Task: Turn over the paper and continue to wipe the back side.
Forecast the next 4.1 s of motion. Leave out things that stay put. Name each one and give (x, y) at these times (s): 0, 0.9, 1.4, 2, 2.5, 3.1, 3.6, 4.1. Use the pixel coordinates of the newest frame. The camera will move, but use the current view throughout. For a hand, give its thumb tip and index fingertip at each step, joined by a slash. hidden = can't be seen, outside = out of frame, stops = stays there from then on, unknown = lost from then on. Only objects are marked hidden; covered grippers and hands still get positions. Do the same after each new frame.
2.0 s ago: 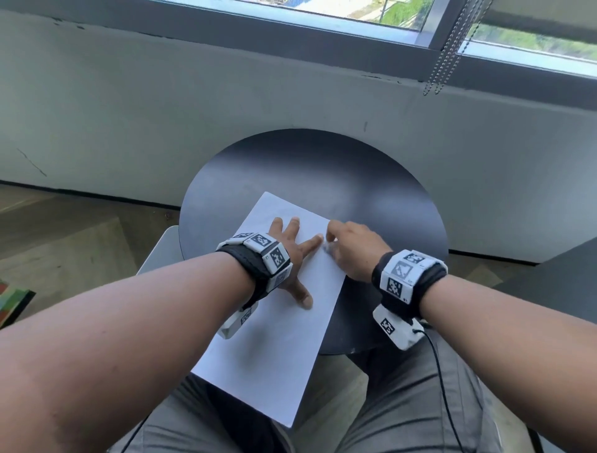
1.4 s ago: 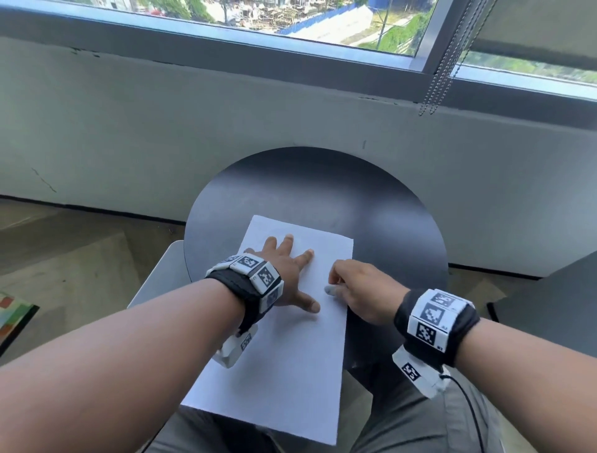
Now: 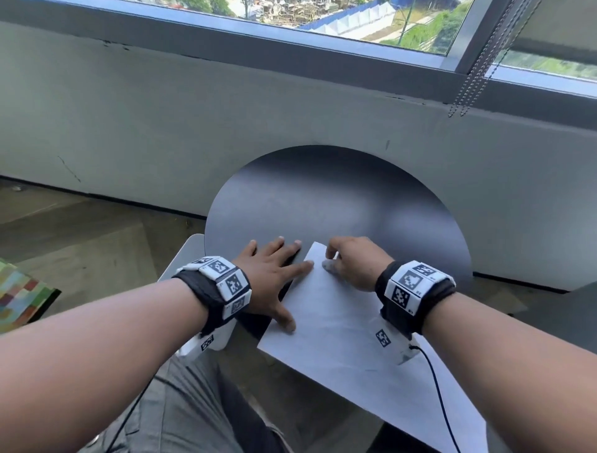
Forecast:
white sheet of paper: (378, 347) (376, 341) (385, 338) (381, 340) (383, 339) (387, 330) (382, 313) (381, 313)
small white eraser: (328, 265) (321, 266) (301, 310) (331, 262) (311, 298) (339, 269) (311, 306) (323, 287)
left hand: (297, 327)/(311, 257) (299, 335)/(312, 250) (298, 336)/(311, 251) (299, 338)/(312, 251) (297, 337)/(318, 256) (305, 338)/(323, 258) (311, 337)/(315, 255) (310, 343)/(316, 257)
right hand: (325, 261)/(330, 256) (320, 262)/(322, 259) (300, 307)/(304, 302) (331, 259)/(337, 256) (314, 294)/(314, 285) (339, 265)/(345, 262) (314, 305)/(320, 303) (323, 284)/(331, 280)

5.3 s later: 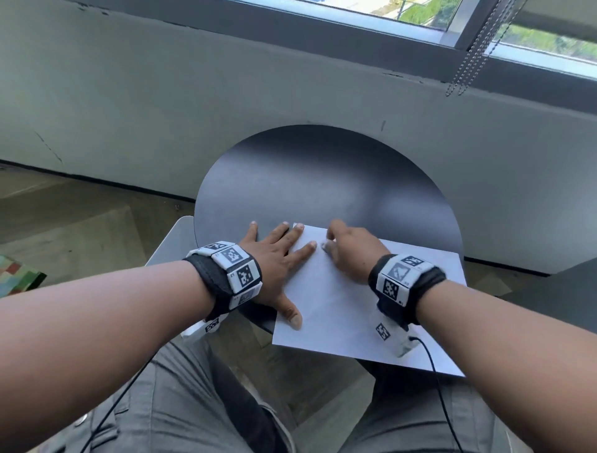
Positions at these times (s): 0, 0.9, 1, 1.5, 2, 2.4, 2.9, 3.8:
small white eraser: (325, 246) (319, 265) (299, 295) (323, 275) (324, 282) (308, 300) (305, 293) (316, 289)
left hand: (303, 322)/(312, 239) (303, 325)/(312, 243) (303, 327)/(312, 244) (303, 329)/(320, 248) (302, 331)/(319, 249) (302, 329)/(318, 249) (297, 330)/(309, 248) (297, 329)/(322, 254)
right hand: (327, 242)/(334, 241) (318, 261)/(324, 258) (302, 290)/(305, 286) (321, 273)/(325, 269) (323, 277)/(328, 273) (313, 299)/(317, 296) (307, 291)/(310, 283) (320, 289)/(321, 285)

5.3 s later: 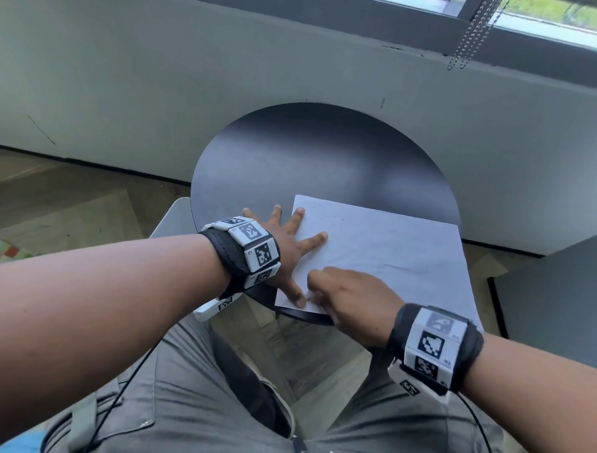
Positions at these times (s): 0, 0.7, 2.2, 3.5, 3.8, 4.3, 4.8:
white sheet of paper: (376, 259) (376, 259) (374, 255) (359, 259) (321, 271) (286, 276) (286, 182)
small white eraser: (311, 297) (311, 281) hidden (354, 218) (351, 221) (383, 212) (408, 216)
left hand: (307, 305)/(325, 230) (305, 305)/(324, 230) (295, 304)/(315, 228) (265, 293)/(280, 216) (222, 236)/(185, 245) (221, 272)/(215, 276) (219, 119)/(222, 125)
right hand: (317, 298)/(322, 298) (311, 284)/(314, 281) (296, 301)/(302, 301) (351, 216)/(360, 217) (346, 214)/(361, 228) (383, 210)/(387, 203) (362, 160)/(375, 169)

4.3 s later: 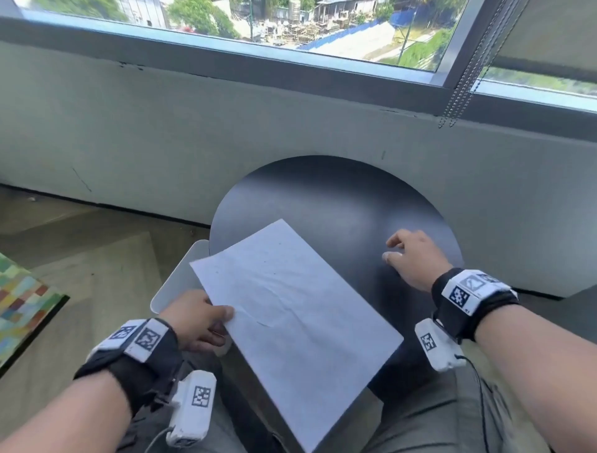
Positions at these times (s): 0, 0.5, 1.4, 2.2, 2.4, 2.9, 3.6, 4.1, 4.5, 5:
white sheet of paper: (295, 318) (294, 233) (331, 183) (311, 295) (318, 299) (319, 297) (321, 291) (320, 287) stops
small white eraser: (386, 256) (405, 262) (405, 262) (375, 258) (338, 267) (331, 286) (341, 294) (359, 288) (350, 287) hidden
left hand: (234, 313)/(228, 318) (239, 183)/(241, 188) (278, 181)/(277, 171) (313, 325)/(309, 261) (315, 338)/(313, 267) (310, 343)/(315, 265) (319, 344)/(325, 269) (318, 341)/(331, 266) (316, 346)/(336, 269) (316, 350)/(340, 272)
right hand: (386, 254)/(389, 247) (360, 213)/(372, 220) (398, 176)/(407, 187) (375, 258)/(380, 249) (341, 266)/(339, 264) (340, 287)/(334, 287) (344, 297)/(341, 298) (357, 287)/(356, 287) (353, 288)/(348, 285) (341, 344)/(334, 345)

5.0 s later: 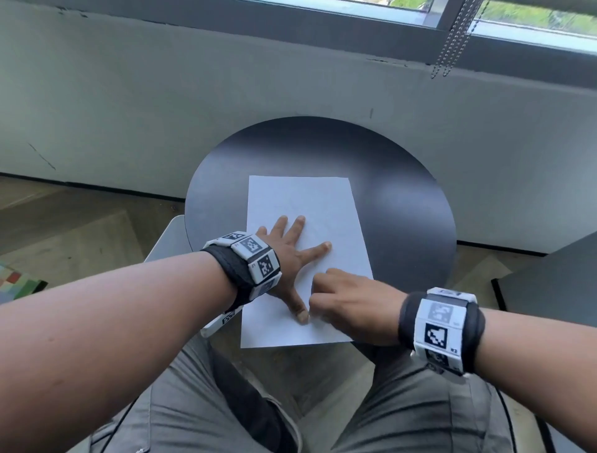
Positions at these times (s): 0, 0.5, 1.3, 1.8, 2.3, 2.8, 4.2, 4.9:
white sheet of paper: (307, 252) (308, 247) (308, 247) (308, 247) (318, 243) (323, 244) (319, 243) (326, 281)
small white eraser: hidden hidden hidden (337, 283) (310, 279) (278, 304) (309, 267) (345, 270)
left hand: (305, 321)/(328, 239) (311, 323)/(330, 244) (313, 326)/(340, 251) (311, 324)/(337, 253) (286, 322)/(287, 242) (286, 325)/(290, 242) (286, 329)/(294, 242) (292, 268)/(275, 215)
right hand: (331, 313)/(324, 314) (341, 296)/(336, 293) (347, 326)/(333, 327) (339, 287)/(328, 279) (309, 274)/(312, 267) (286, 305)/(286, 298) (310, 264)/(317, 261) (346, 265)/(353, 266)

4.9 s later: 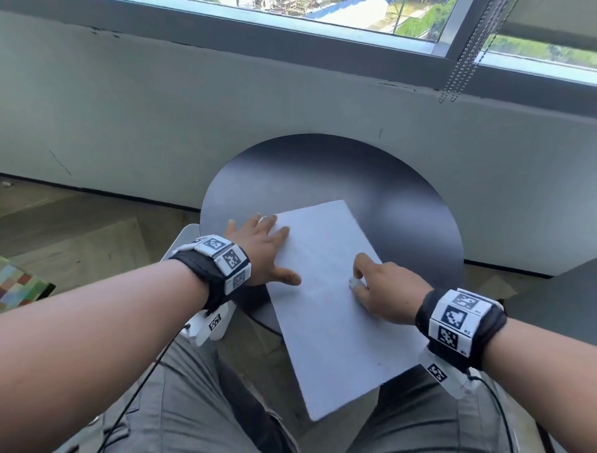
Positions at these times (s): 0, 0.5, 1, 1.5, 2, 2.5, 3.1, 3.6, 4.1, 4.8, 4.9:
white sheet of paper: (336, 294) (335, 322) (334, 319) (347, 314) (370, 262) stops
small white eraser: (355, 284) (329, 245) (305, 266) (320, 239) (318, 251) hidden hidden hidden (343, 245) (343, 261) (343, 263)
left hand: (302, 279)/(287, 227) (299, 302)/(299, 234) (300, 302)/(298, 233) (308, 298)/(292, 241) (294, 291)/(290, 228) (302, 298)/(292, 227) (299, 303)/(302, 228) (296, 304)/(307, 232) (298, 304)/(320, 236) (305, 312)/(323, 238) (306, 312)/(324, 239)
right hand: (356, 279)/(362, 280) (329, 243)/(333, 241) (311, 260)/(311, 251) (318, 235)/(325, 235) (321, 248)/(324, 247) (305, 268)/(303, 267) (318, 261)/(317, 256) (326, 277)/(315, 273) (345, 245)/(348, 243) (338, 301)/(324, 296) (351, 267)/(345, 261)

